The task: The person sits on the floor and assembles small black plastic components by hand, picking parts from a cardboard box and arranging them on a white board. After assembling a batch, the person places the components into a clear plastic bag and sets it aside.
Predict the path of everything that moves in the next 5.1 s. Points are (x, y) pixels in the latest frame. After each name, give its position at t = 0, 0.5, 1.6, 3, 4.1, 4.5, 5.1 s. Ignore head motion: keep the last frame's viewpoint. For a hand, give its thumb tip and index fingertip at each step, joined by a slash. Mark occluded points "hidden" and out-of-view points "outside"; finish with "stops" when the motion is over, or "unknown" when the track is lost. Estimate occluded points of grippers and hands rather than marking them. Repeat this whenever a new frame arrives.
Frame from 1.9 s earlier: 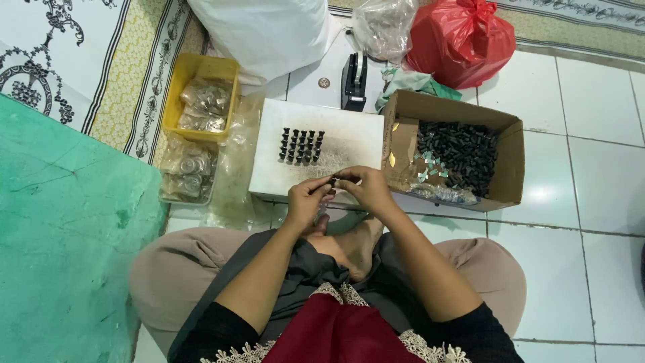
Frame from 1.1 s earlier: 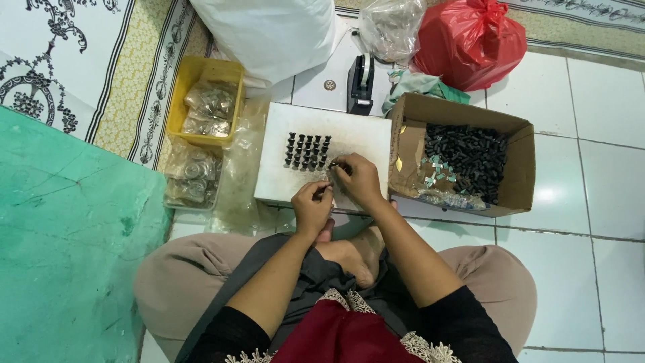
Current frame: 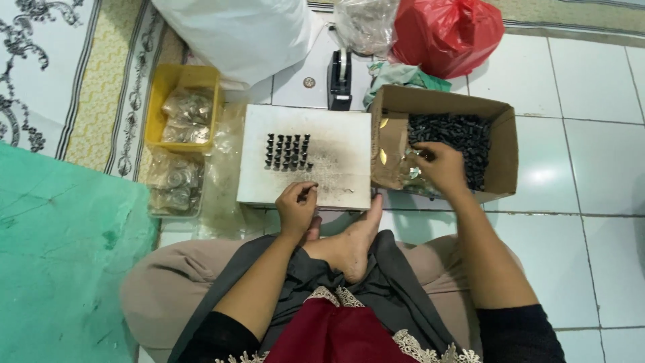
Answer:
left hand: (312, 189)/(315, 186) (367, 201)/(372, 195) (435, 176)/(442, 168) (312, 222)/(309, 215) stops
right hand: (416, 157)/(416, 145) (463, 163)/(466, 157) (467, 174)/(462, 173) (461, 174)/(460, 182) (432, 180)/(433, 184) (433, 177)/(435, 171) (430, 187)/(432, 185)

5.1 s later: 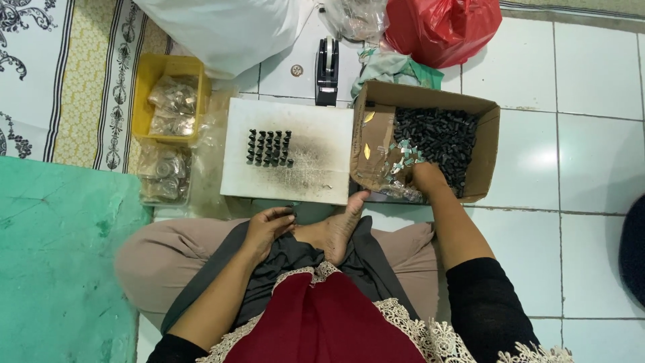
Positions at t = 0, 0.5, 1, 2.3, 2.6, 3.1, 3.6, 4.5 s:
small black plastic component: hidden hidden (304, 204) (302, 170) (295, 155) stops
left hand: (294, 218)/(291, 211) (295, 212)/(295, 206) (299, 208)/(300, 202) (293, 190)/(291, 184) (298, 197)/(297, 189) (298, 196)/(297, 189) (305, 199)/(306, 194) (416, 174)/(419, 171)
right hand: (412, 181)/(414, 179) (388, 160)/(391, 156) (309, 203)/(308, 198) (304, 173)/(304, 166) (299, 157)/(297, 151) (296, 159)/(295, 151) (361, 147)/(358, 136) (433, 168)/(430, 173)

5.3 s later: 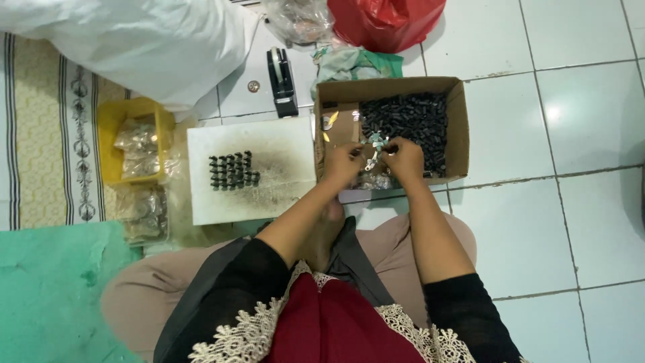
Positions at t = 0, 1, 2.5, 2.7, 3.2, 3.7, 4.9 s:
small black plastic component: hidden (286, 213) (261, 222) (263, 219) (261, 201) (256, 167) (254, 168)
left hand: (363, 155)/(362, 146) (281, 220)/(278, 212) (261, 222)/(263, 218) (263, 219)/(264, 215) (263, 206)/(261, 196) (272, 210)/(266, 201) (270, 210)/(269, 203)
right hand: (385, 153)/(389, 147) (289, 212)/(289, 207) (261, 222)/(261, 218) (263, 220)/(263, 217) (264, 203)/(264, 195) (262, 166)/(259, 159) (330, 162)/(326, 151)

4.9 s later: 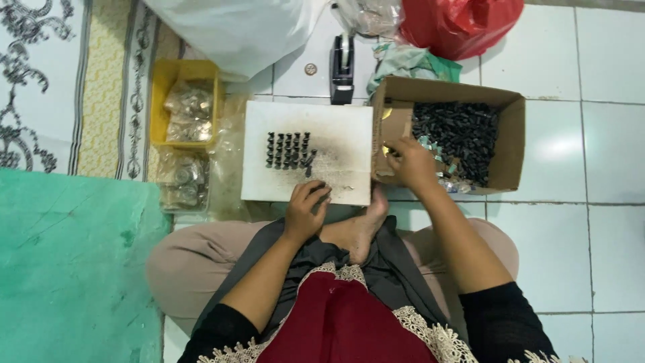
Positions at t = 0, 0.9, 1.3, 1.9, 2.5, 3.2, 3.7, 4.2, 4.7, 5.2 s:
small black plastic component: hidden hidden hidden (420, 157) (349, 200) (332, 205) (329, 203) (328, 201) (322, 182) (322, 146)
left hand: (330, 197)/(330, 189) (432, 166)/(434, 162) (434, 165)/(434, 159) (425, 159)/(415, 153) (345, 205)/(347, 197) (327, 207)/(332, 200) (324, 204)/(329, 198) (325, 204)/(328, 198) (317, 188)/(318, 176) (331, 195)/(328, 179)
right hand: (391, 158)/(388, 146) (458, 163)/(452, 164) (452, 159)/(449, 160) (423, 161)/(426, 154) (352, 202)/(353, 194) (339, 201)/(336, 199) (333, 202)/(332, 198) (330, 202)/(330, 198) (324, 187)/(327, 180) (328, 147)/(327, 141)

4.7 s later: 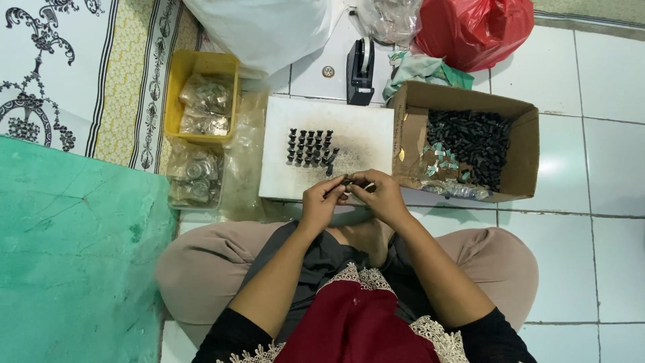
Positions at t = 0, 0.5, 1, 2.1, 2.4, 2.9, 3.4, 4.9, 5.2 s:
small black plastic component: (347, 182) (347, 146) (336, 142) stops
small black plastic component: hidden hidden hidden hidden hidden hidden hidden (400, 181) (391, 190)
left hand: (341, 187)/(342, 175) (358, 194)/(355, 178) (358, 195)/(354, 182) (365, 200)/(368, 192) (402, 191)/(405, 185) (446, 165)/(451, 158) (443, 168)/(446, 163) (398, 188)/(392, 181) (389, 194)/(381, 187)
right hand: (350, 186)/(353, 179) (353, 146)/(353, 140) (344, 144)/(341, 138) (486, 165)/(487, 158) (478, 168)/(477, 161) (470, 168)/(466, 175) (459, 165)/(456, 167) (405, 178)/(406, 172) (392, 190)/(394, 184)

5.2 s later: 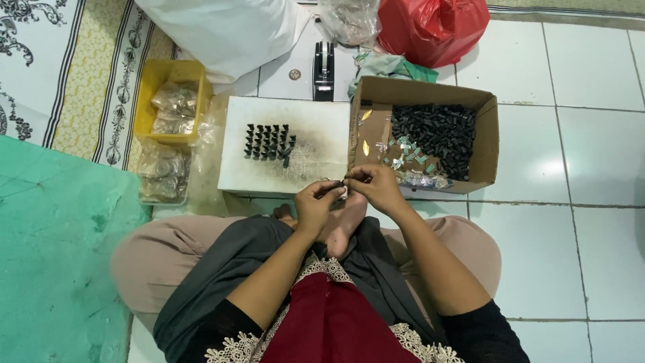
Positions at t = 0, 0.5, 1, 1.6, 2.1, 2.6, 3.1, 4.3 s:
small black plastic component: (344, 184) (330, 200) (328, 200) (332, 202) (329, 195) (314, 163) (292, 131) (289, 133)
left hand: (343, 188)/(336, 181) (329, 200)/(325, 194) (326, 203)/(324, 197) (330, 205)/(328, 199) (329, 201)/(326, 194) (310, 177)/(308, 166) (314, 184)/(315, 179) (314, 189)/(319, 181)
right hand: (344, 183)/(346, 177) (333, 201)/(334, 193) (331, 201)/(333, 194) (334, 205)/(337, 197) (328, 199)/(334, 193) (318, 167)/(321, 158) (297, 134)/(293, 127) (370, 144)/(366, 133)

